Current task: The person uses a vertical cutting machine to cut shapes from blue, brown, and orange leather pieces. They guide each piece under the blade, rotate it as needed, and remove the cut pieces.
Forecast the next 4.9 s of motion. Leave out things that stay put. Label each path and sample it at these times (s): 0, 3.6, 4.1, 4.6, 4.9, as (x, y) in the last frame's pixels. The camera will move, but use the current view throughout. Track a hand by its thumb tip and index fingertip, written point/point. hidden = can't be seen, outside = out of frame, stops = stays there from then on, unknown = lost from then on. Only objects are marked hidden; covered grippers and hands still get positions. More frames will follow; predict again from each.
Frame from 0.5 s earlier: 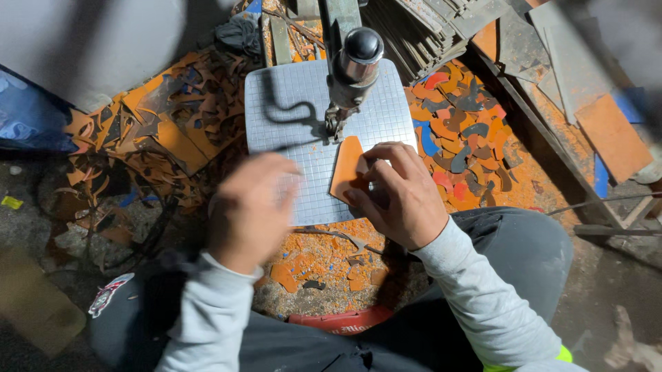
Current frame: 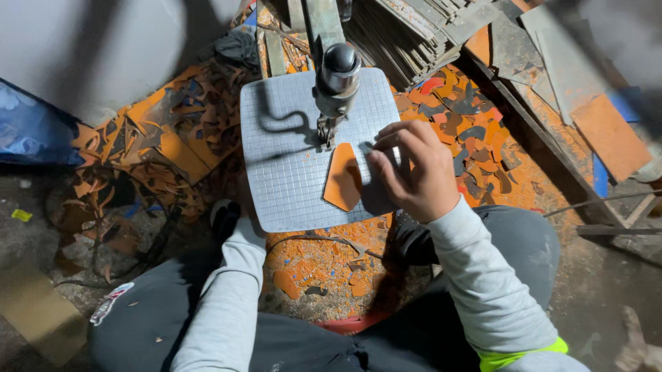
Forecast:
left hand: (288, 178)/(296, 173) (317, 123)/(313, 127) (308, 128)/(315, 129) (319, 122)/(313, 127) (318, 123)/(315, 127)

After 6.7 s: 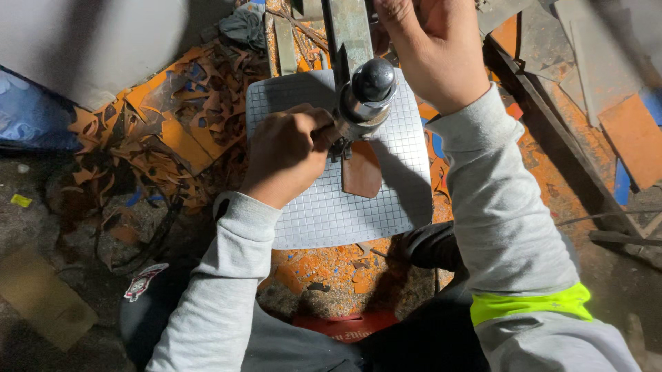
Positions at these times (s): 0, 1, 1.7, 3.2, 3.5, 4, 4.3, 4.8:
orange leather piece: (361, 170) (361, 170) (361, 170) (368, 164) (376, 182) (379, 176) stops
left hand: (331, 128)/(332, 129) (331, 131)/(330, 131) (331, 131)/(329, 132) (276, 136)/(282, 127) (265, 164)/(270, 163) (316, 164)/(318, 164) (317, 169)/(318, 169) (324, 197)/(319, 195)

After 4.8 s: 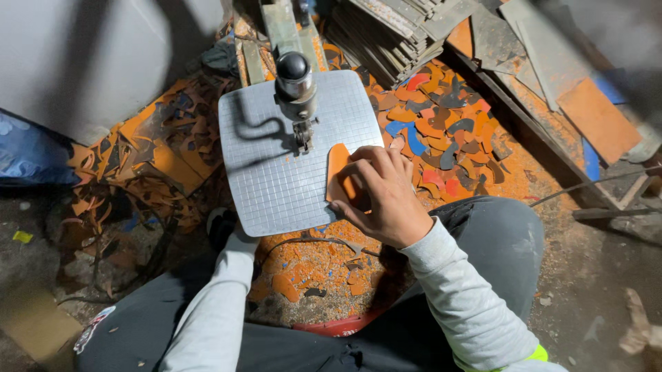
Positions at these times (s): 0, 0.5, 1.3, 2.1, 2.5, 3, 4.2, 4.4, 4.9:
orange leather piece: (339, 174) (318, 178) (311, 179) (310, 177) (310, 177) (311, 176) stops
left hand: (303, 204)/(299, 203) (295, 218)/(294, 205) (286, 199)/(287, 182) (283, 197)/(287, 181) (282, 196)/(285, 181) (284, 193)/(287, 182) (285, 192)/(289, 182) (285, 192)/(290, 181) (290, 193)/(292, 180)
right hand: (335, 205)/(346, 173) (322, 216)/(324, 172) (315, 210)/(323, 163) (316, 205)/(325, 162) (318, 203)/(324, 161) (322, 200)/(325, 162) (329, 197)/(323, 156) (328, 197)/(323, 155) (320, 205)/(323, 168)

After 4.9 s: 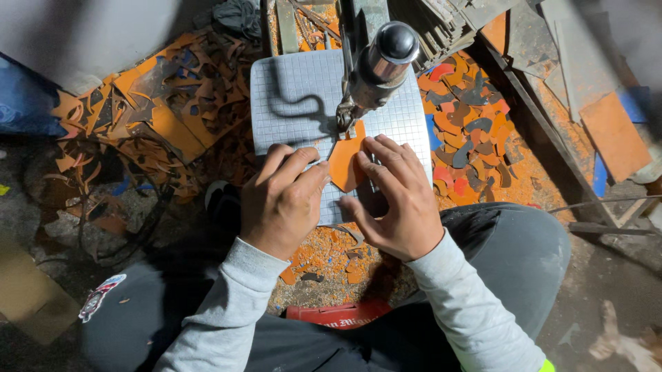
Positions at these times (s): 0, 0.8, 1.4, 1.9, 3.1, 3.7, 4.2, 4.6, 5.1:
orange leather piece: (346, 159) (350, 156) (353, 152) (353, 150) (351, 141) (352, 140) (351, 137) stops
left hand: (320, 179)/(325, 165) (329, 180)/(332, 166) (337, 177)/(336, 168) (340, 174)/(336, 170) (340, 161)/(328, 144) (331, 148)/(326, 123) (328, 145)/(323, 123) (331, 140)/(320, 125) (329, 138)/(320, 125)
right hand: (350, 195)/(361, 155) (357, 187)/(365, 149) (364, 180)/(363, 148) (362, 176)/(362, 147) (361, 168)/(363, 139) (359, 162)/(362, 139) (359, 160)/(362, 134) (362, 157)/(366, 131) (365, 152)/(368, 132)

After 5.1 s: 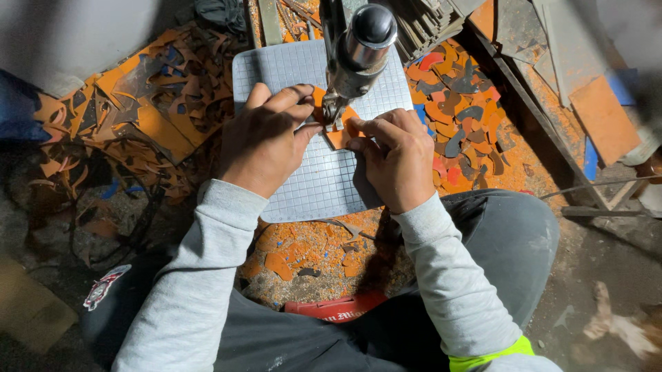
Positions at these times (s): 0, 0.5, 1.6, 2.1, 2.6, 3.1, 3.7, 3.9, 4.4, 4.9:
orange leather piece: (339, 124) (335, 119) (322, 104) (317, 99) (313, 96) (310, 94) (308, 93) (307, 92) (307, 90) (304, 83)
left hand: (318, 130)/(308, 116) (318, 127)/(308, 113) (317, 120)/(303, 113) (318, 117)/(301, 112) (315, 113)/(298, 112) (314, 113)/(295, 113) (313, 112)/(292, 119) (313, 112)/(291, 120) (312, 112)/(289, 118) (305, 119)/(298, 106)
right hand: (354, 142)/(355, 122) (354, 139)/(355, 118) (356, 128)/(357, 107) (357, 124)/(357, 103) (356, 117)/(356, 99) (355, 113)/(358, 98) (352, 108)/(368, 102) (352, 106)/(367, 99) (350, 104)/(367, 96) (362, 98)/(358, 90)

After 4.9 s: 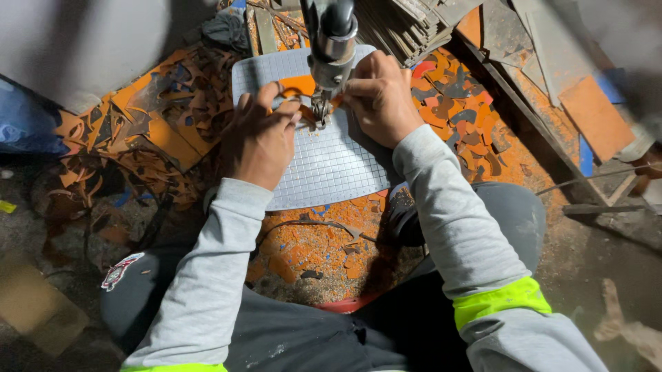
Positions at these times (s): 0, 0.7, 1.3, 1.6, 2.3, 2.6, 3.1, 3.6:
orange leather piece: (297, 87) (269, 264) (240, 213) (344, 173) (357, 114) (356, 121) (353, 114) (355, 115)
small orange leather cutout: (336, 101) (438, 100) hidden hidden hidden hidden hidden hidden
left hand: (299, 119)/(292, 107) (280, 217)/(299, 235) (225, 155)/(243, 171) (298, 181)/(298, 160) (262, 155)/(267, 158) (269, 154)/(272, 156) (282, 151)/(280, 151) (265, 170)/(256, 169)
right hand: (352, 100)/(348, 93) (447, 111)/(446, 111) (398, 132)/(394, 132) (352, 185)/(356, 175) (365, 123)/(378, 103) (363, 151)/(374, 119) (355, 144)/(367, 118) (355, 158)/(358, 127)

